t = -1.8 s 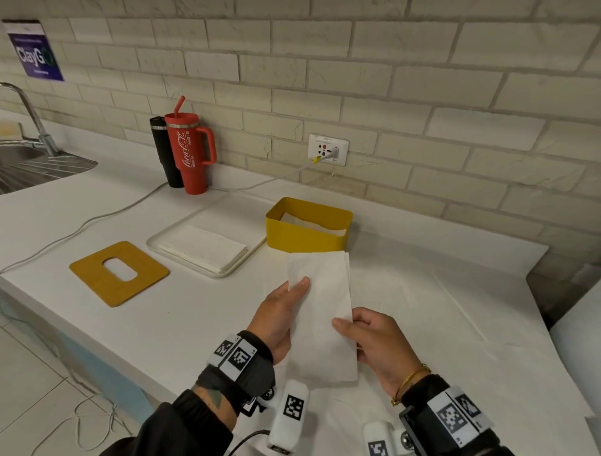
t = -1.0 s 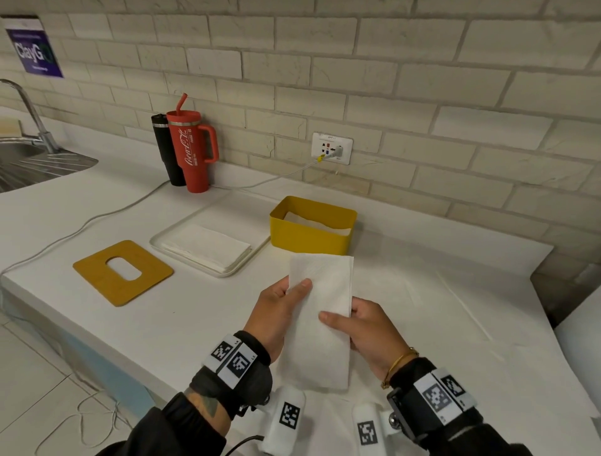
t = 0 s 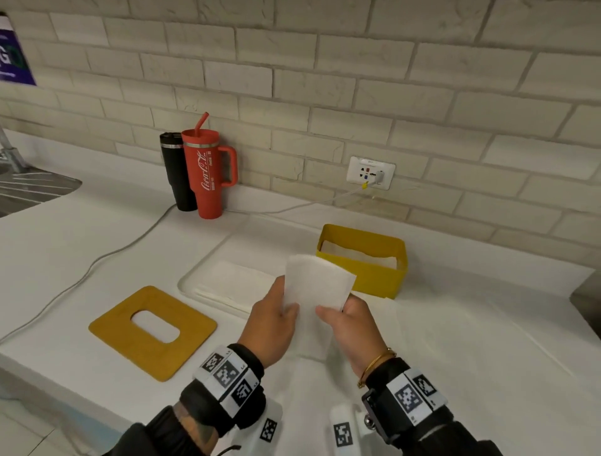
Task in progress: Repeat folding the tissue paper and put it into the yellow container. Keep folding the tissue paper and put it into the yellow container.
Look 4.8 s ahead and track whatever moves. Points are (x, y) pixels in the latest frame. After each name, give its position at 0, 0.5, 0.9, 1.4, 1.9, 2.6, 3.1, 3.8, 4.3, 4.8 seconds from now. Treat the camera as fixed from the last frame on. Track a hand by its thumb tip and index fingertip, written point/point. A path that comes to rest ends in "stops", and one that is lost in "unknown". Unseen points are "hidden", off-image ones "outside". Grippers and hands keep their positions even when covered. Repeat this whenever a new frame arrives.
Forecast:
folded white tissue stack: (312, 306) (312, 316) (317, 309) (314, 307) (345, 261) (361, 252) (355, 263) (358, 268) (352, 252) (349, 257)
left hand: (291, 303)/(298, 278) (293, 310)/(290, 287) (306, 311)/(302, 282) (322, 295)/(336, 266) (318, 235)/(319, 233) (321, 237)/(330, 233) (332, 246)/(332, 247) (334, 261)/(330, 253) (323, 238)/(324, 232) (323, 238)/(323, 232)
right hand: (317, 309)/(310, 300) (309, 320)/(309, 306) (301, 316)/(305, 303) (312, 304)/(314, 298) (384, 269)/(384, 270) (419, 262)/(399, 249) (383, 258)/(387, 264) (375, 273)/(383, 271) (327, 262)/(346, 278) (333, 254)/(348, 275)

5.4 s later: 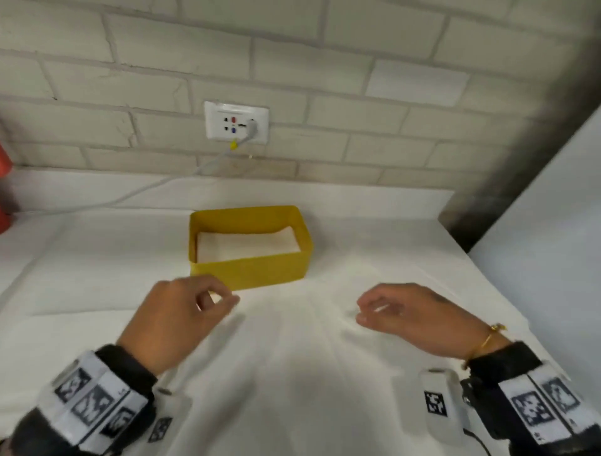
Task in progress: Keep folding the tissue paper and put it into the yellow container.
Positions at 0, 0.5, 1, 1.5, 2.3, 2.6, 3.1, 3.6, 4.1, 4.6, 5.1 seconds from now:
folded white tissue paper: hidden hidden (435, 354) (528, 360) (415, 347) (410, 359) (388, 368) (419, 378) (390, 387) (366, 395) (366, 402)
white tissue sheet: hidden hidden hidden hidden hidden hidden hidden hidden (420, 278) (421, 301) (425, 309)
left hand: (235, 301)/(228, 305) (370, 391)/(363, 374) (402, 412)/(381, 383) (432, 342)/(368, 255) (386, 367)/(368, 352) (375, 381)/(361, 372) (382, 361)/(378, 362) (403, 350)/(406, 341) (390, 365)/(373, 338) (354, 372)/(344, 352) (349, 374)/(345, 358)
right hand: (355, 320)/(357, 311) (455, 397)/(451, 378) (431, 333)/(433, 328) (504, 321)/(490, 317) (436, 308)/(444, 323) (430, 332)/(446, 331) (401, 333)/(400, 340) (413, 341)/(414, 343) (423, 311)/(424, 289) (441, 312)/(446, 329) (464, 305)/(456, 303)

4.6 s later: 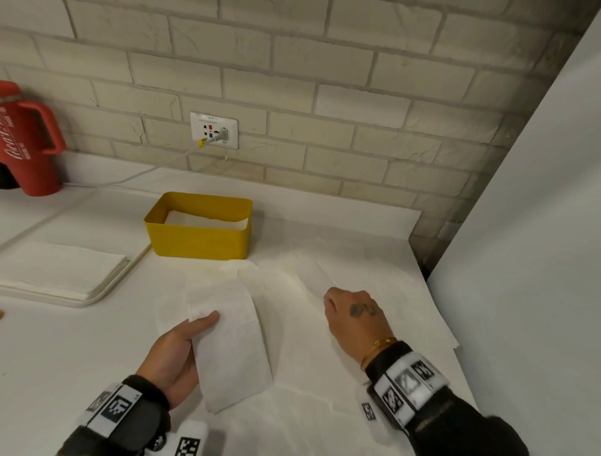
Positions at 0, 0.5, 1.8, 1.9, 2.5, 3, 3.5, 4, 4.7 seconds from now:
folded white tissue paper: (230, 343) (228, 350) (236, 342) (242, 356) (246, 334) (245, 327) (243, 326) (239, 311) (246, 305)
white tissue sheet: (315, 284) (327, 298) (265, 246) (251, 267) hidden hidden hidden hidden hidden
left hand: (218, 316)/(228, 307) (216, 318)/(227, 312) (225, 316)/(237, 309) (231, 312)/(243, 301) (190, 284)/(245, 292) (230, 304)/(243, 298) (235, 312)/(248, 304) (225, 263)/(225, 245) (237, 262)/(231, 258)
right hand: (331, 298)/(332, 313) (362, 299)/(360, 299) (272, 242)/(267, 241) (264, 228)/(261, 216) (266, 312)/(258, 309) (257, 297)/(259, 294) (256, 280)/(253, 284) (256, 268)/(249, 264) (265, 264)/(259, 260)

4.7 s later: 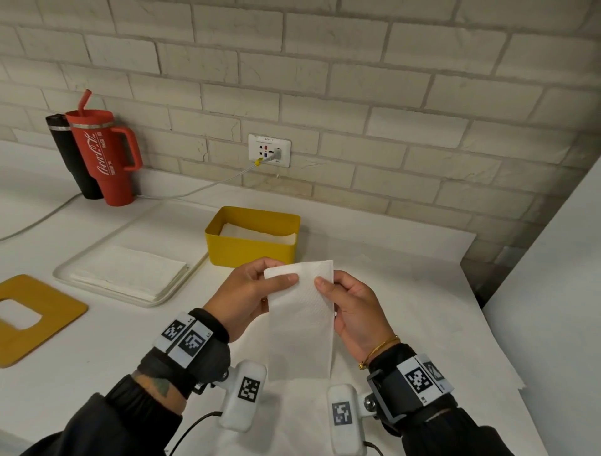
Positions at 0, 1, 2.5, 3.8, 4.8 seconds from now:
folded white tissue paper: (300, 320) (271, 316) (257, 345) (264, 349) (256, 344)
left hand: (295, 277)/(288, 273) (261, 280)/(268, 275) (246, 306)/(256, 305) (222, 295)/(271, 304) (243, 312)/(255, 307)
right hand: (319, 281)/(313, 276) (323, 337)/(326, 340) (368, 313)/(369, 319) (289, 332)/(285, 330) (267, 354)/(269, 348)

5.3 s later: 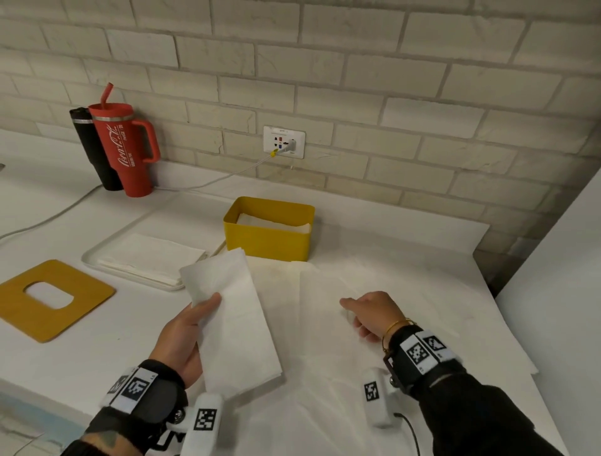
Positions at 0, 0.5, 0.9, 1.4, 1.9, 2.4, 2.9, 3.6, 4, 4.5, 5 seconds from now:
folded white tissue paper: (232, 324) (222, 325) (246, 328) (257, 328) (231, 339) (241, 343) (233, 335) (233, 310) (258, 324) (267, 313) (257, 305)
white tissue sheet: (324, 310) (318, 307) (357, 317) (399, 254) (355, 310) (318, 308) (306, 308) (263, 287) (272, 322) hidden hidden
left hand: (220, 295)/(229, 290) (209, 296)/(219, 292) (233, 300)/(242, 296) (243, 300)/(250, 296) (217, 310)/(227, 306) (229, 312)/(239, 309) (222, 305)/(231, 302) (243, 289)/(252, 283) (229, 272)/(262, 278) (245, 277)/(266, 282) (237, 268)/(261, 277)
right hand: (342, 302)/(350, 316) (348, 292)/(354, 294) (386, 283)/(388, 285) (387, 231)/(396, 232) (371, 303)/(379, 288) (339, 313)/(316, 316) (307, 285)/(311, 277) (296, 261)/(298, 250) (282, 289)/(281, 285) (281, 290)/(279, 286) (266, 340)/(268, 329)

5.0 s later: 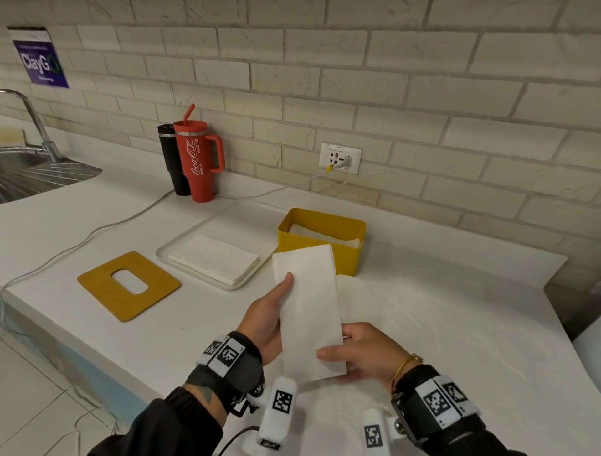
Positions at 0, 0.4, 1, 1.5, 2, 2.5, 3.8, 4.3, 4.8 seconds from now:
folded white tissue paper: (309, 313) (312, 322) (277, 330) (280, 336) (287, 333) (294, 328) (300, 329) (290, 314) (293, 328)
white tissue sheet: hidden hidden (369, 320) (363, 335) (358, 325) (337, 255) hidden hidden hidden
left hand: (293, 275)/(314, 286) (293, 282)/(313, 293) (258, 292)/(274, 298) (261, 297)/(277, 305) (267, 296)/(284, 304) (278, 291)/(296, 298) (286, 291)/(301, 296) (281, 285)/(292, 286) (295, 311)/(299, 302)
right hand: (315, 348)/(317, 338) (317, 349)/(316, 341) (388, 333)/(404, 323) (367, 318)/(378, 317) (352, 325)/(362, 311) (352, 231)/(347, 216) (313, 312)/(303, 319) (310, 356)/(313, 351) (307, 293)/(300, 284)

